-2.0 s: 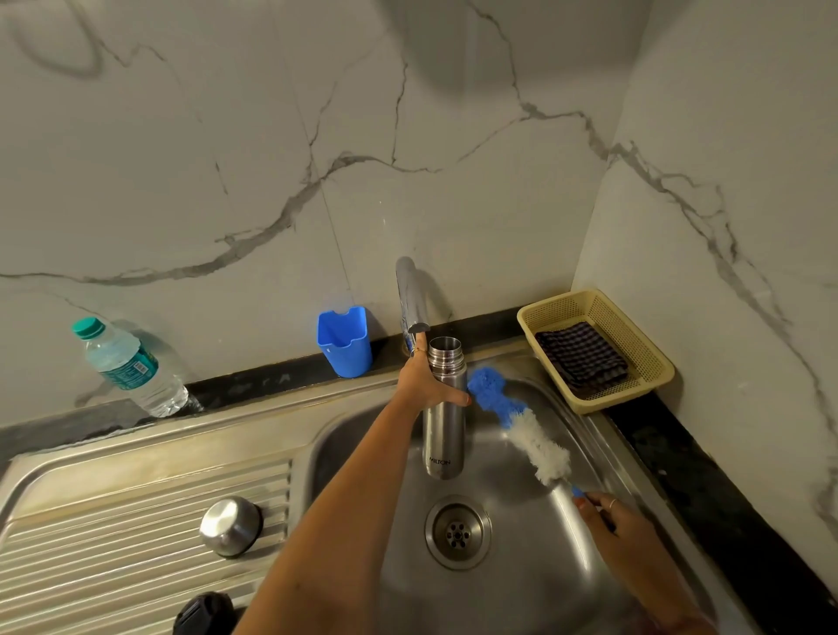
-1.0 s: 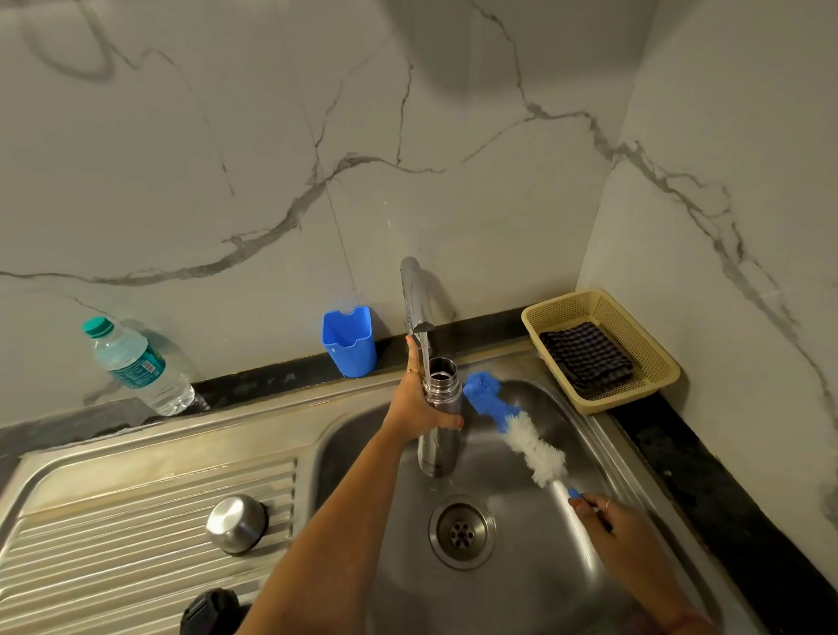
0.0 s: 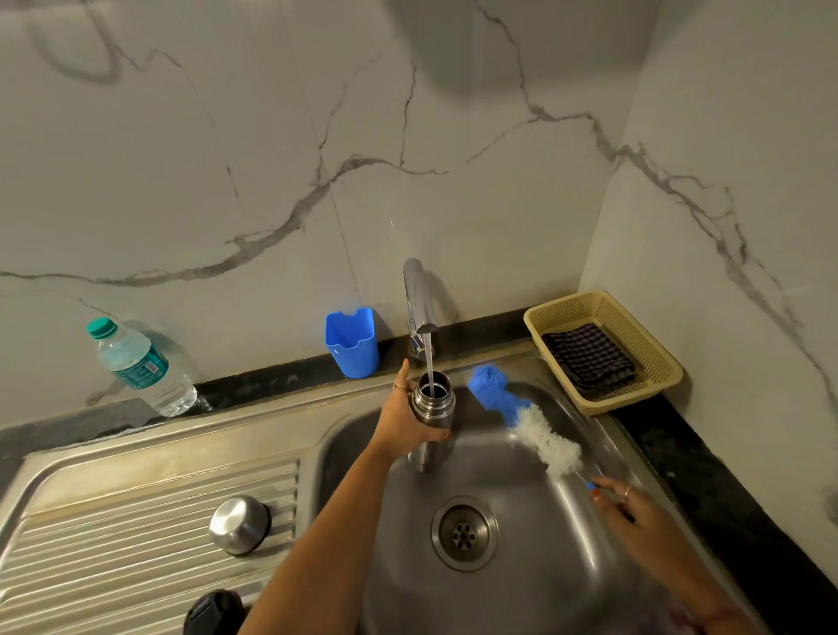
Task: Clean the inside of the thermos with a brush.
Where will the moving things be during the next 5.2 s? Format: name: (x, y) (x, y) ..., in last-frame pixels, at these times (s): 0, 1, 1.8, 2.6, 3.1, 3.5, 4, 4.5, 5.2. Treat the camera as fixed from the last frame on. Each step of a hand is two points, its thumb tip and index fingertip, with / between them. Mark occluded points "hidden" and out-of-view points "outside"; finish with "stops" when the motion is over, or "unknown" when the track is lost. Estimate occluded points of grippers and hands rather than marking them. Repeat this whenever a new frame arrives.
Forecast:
stainless steel thermos: (431, 418) (420, 431) (422, 435) (420, 427) (423, 429) (415, 426) (425, 430) (419, 429) (415, 420)
blue and white bottle brush: (547, 441) (524, 382) (489, 350) (472, 341) (468, 368) (440, 380) (449, 391) (437, 392) (439, 395)
left hand: (450, 439)/(406, 364) (444, 452)/(425, 395) (441, 461)/(421, 404) (437, 456)/(422, 399) (442, 455)/(428, 397) (433, 455)/(415, 393) (445, 459)/(428, 398) (438, 457)/(420, 400) (429, 441)/(416, 388)
right hand: (592, 499)/(586, 493) (607, 371)/(589, 370) (528, 318)/(535, 328) (515, 312)/(540, 314) (496, 343)/(528, 350) (473, 334)/(474, 338) (479, 370)/(500, 377) (461, 363)/(474, 365) (473, 368)/(488, 369)

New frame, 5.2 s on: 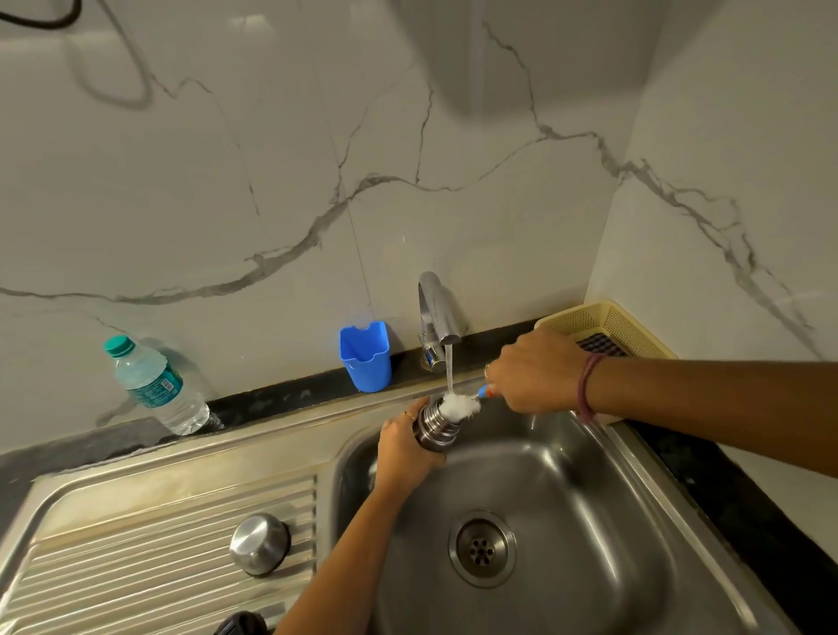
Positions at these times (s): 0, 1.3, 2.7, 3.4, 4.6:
stainless steel thermos: (433, 432) (438, 425) (438, 425) (476, 450) (471, 520)
blue and white bottle brush: (462, 406) (459, 403) (462, 394) (502, 426) (535, 513)
left hand: (448, 453)/(433, 400) (457, 448)/(440, 399) (457, 449)/(444, 401) (486, 497)/(476, 435) (473, 489)/(475, 496)
right hand: (495, 378)/(509, 379) (462, 388)/(478, 386) (455, 351)/(436, 329) (463, 474)/(461, 425) (572, 499)/(537, 464)

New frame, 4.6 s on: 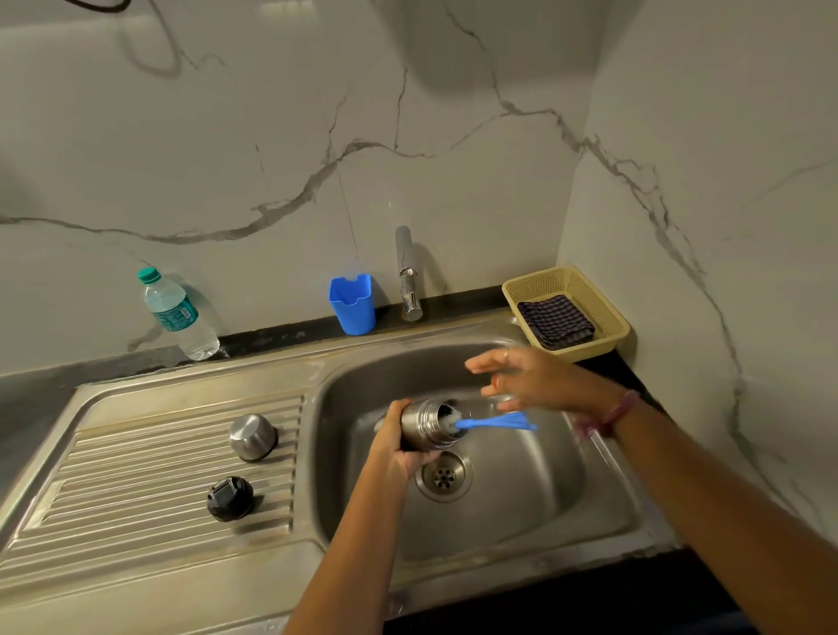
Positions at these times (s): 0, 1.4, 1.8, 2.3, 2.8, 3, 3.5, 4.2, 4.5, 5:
stainless steel thermos: (422, 426) (377, 409) (384, 410) (378, 407) (385, 410) (389, 414) (385, 413) (380, 405) stops
blue and white bottle brush: (474, 423) (441, 439) (452, 434) (435, 434) (443, 442) (443, 446) (444, 454) (437, 433) (440, 441) (432, 436)
left hand: (424, 399)/(428, 411) (374, 380)/(375, 397) (375, 389)/(378, 404) (377, 382)/(379, 395) (378, 382)/(384, 394) (388, 386)/(390, 407) (383, 393)/(388, 405) (383, 386)/(385, 397) (384, 389)/(388, 394) (369, 374)/(386, 392)
right hand: (486, 389)/(465, 367) (474, 448)/(475, 475) (468, 439)/(471, 421) (471, 447)/(482, 463) (469, 443)/(468, 479) (448, 441)/(459, 466) (447, 457)/(453, 457) (465, 440)/(462, 469) (451, 439)/(464, 453) (459, 444)/(459, 475)

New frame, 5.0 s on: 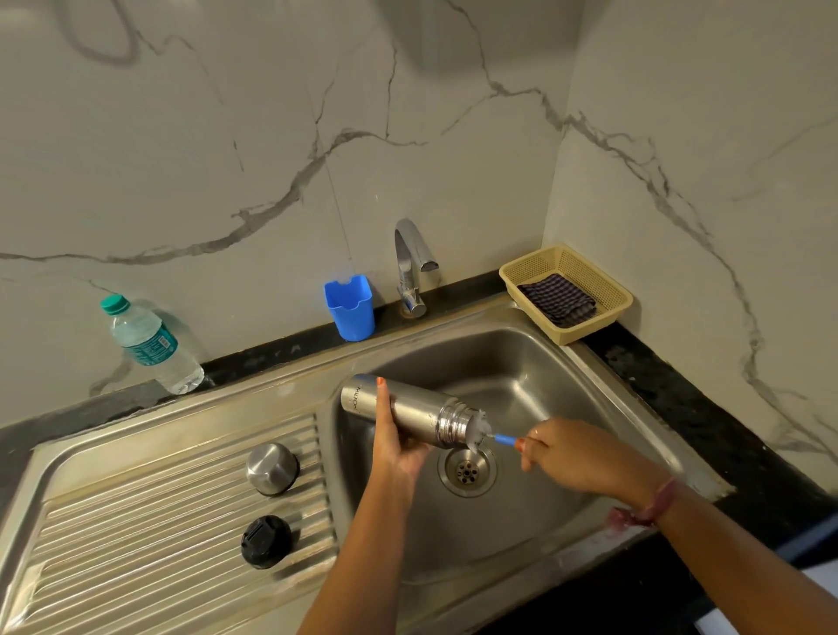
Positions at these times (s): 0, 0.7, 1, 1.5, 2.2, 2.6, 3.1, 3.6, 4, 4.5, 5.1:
stainless steel thermos: (410, 410) (424, 399) (425, 396) (433, 405) (439, 411) (439, 421) (444, 421) (439, 422) stops
blue and white bottle brush: (487, 432) (508, 427) (511, 420) (525, 430) (533, 439) (532, 445) (539, 446) (531, 444) (524, 439) (530, 434) (531, 437)
left hand: (399, 378)/(412, 395) (414, 371)/(425, 388) (419, 374)/(425, 387) (424, 373)/(442, 391) (432, 394)/(439, 399) (430, 393)/(437, 407) (433, 396)/(435, 404) (429, 391)/(441, 404) (429, 390)/(438, 406) (428, 391)/(437, 409) (427, 387)/(434, 402)
right hand: (519, 435)/(523, 467) (524, 428)/(522, 422) (543, 414)/(548, 451) (547, 421)/(555, 460) (546, 444)/(554, 456) (543, 439)/(549, 472) (550, 441)/(559, 484) (564, 440)/(576, 475) (558, 444)/(555, 443) (572, 465)/(556, 432) (556, 428)/(564, 466)

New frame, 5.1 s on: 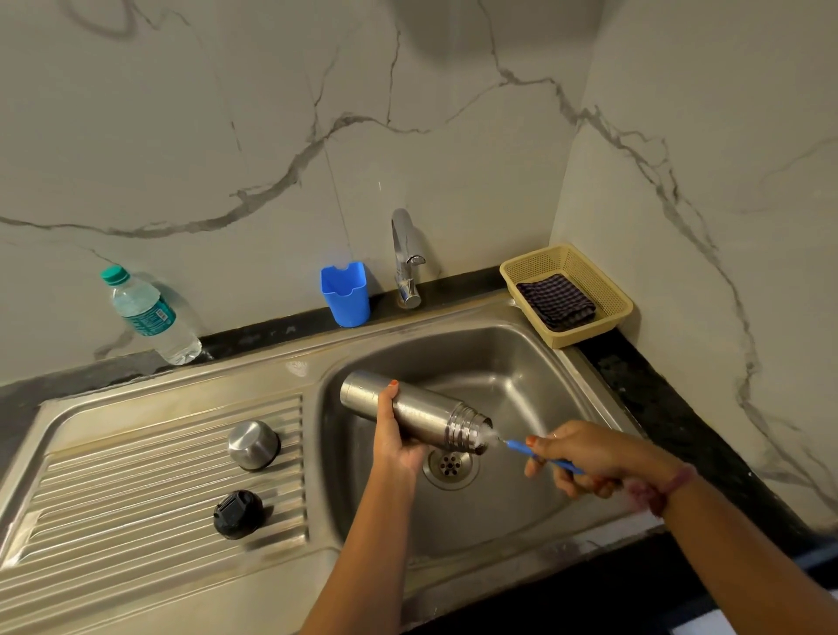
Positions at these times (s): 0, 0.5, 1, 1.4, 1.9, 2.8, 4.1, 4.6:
left hand: (407, 380)/(416, 395) (410, 377)/(415, 393) (410, 373)/(415, 390) (414, 374)/(419, 392) (416, 373)/(420, 391) (404, 374)/(408, 391) (422, 387)/(425, 408) (423, 386)/(429, 406)
right hand: (526, 435)/(530, 473) (509, 442)/(513, 467) (498, 463)/(494, 460) (519, 478)/(515, 455) (504, 447)/(504, 445) (529, 471)/(522, 502) (506, 449)/(520, 472) (514, 431)/(503, 415)

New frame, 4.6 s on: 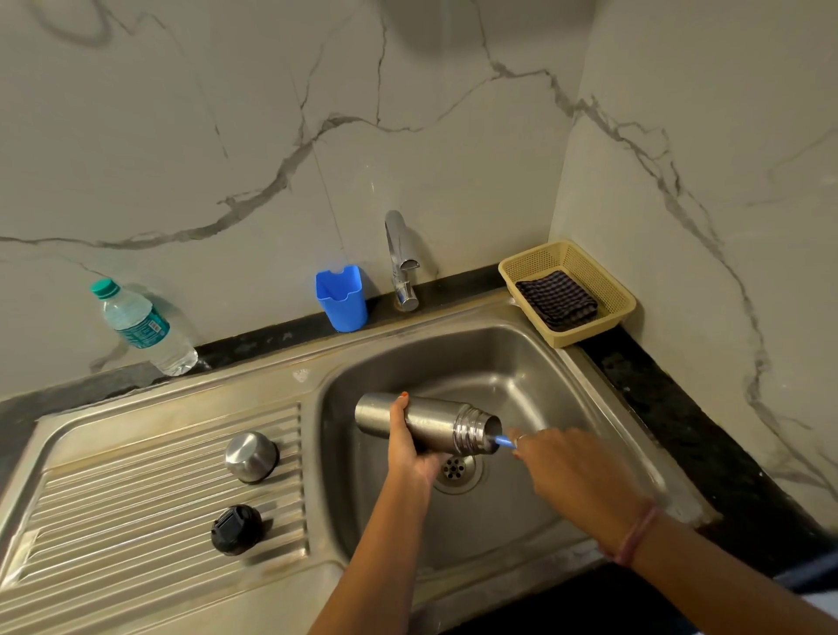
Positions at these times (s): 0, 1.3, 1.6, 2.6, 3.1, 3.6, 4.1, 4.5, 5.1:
stainless steel thermos: (428, 423) (421, 421) (421, 423) (416, 417) (402, 411) (402, 397) (391, 384) (389, 375) (382, 370)
blue and white bottle brush: (503, 441) (499, 431) (502, 443) (508, 443) (528, 437) (539, 429) (539, 395) stops
left hand: (421, 393)/(429, 412) (419, 390)/(424, 410) (415, 391)/(422, 408) (410, 388)/(415, 405) (395, 381)/(396, 399) (394, 371)/(392, 387) (386, 359)/(385, 374) (384, 350)/(385, 366) (378, 345)/(375, 363)
right hand: (516, 439)/(504, 422) (526, 441)/(530, 451) (512, 444)/(517, 450) (561, 456)/(549, 449) (611, 458)/(592, 441) (619, 450)/(598, 429) (621, 398)/(602, 391) (621, 395)/(598, 379) (617, 412)/(595, 402)

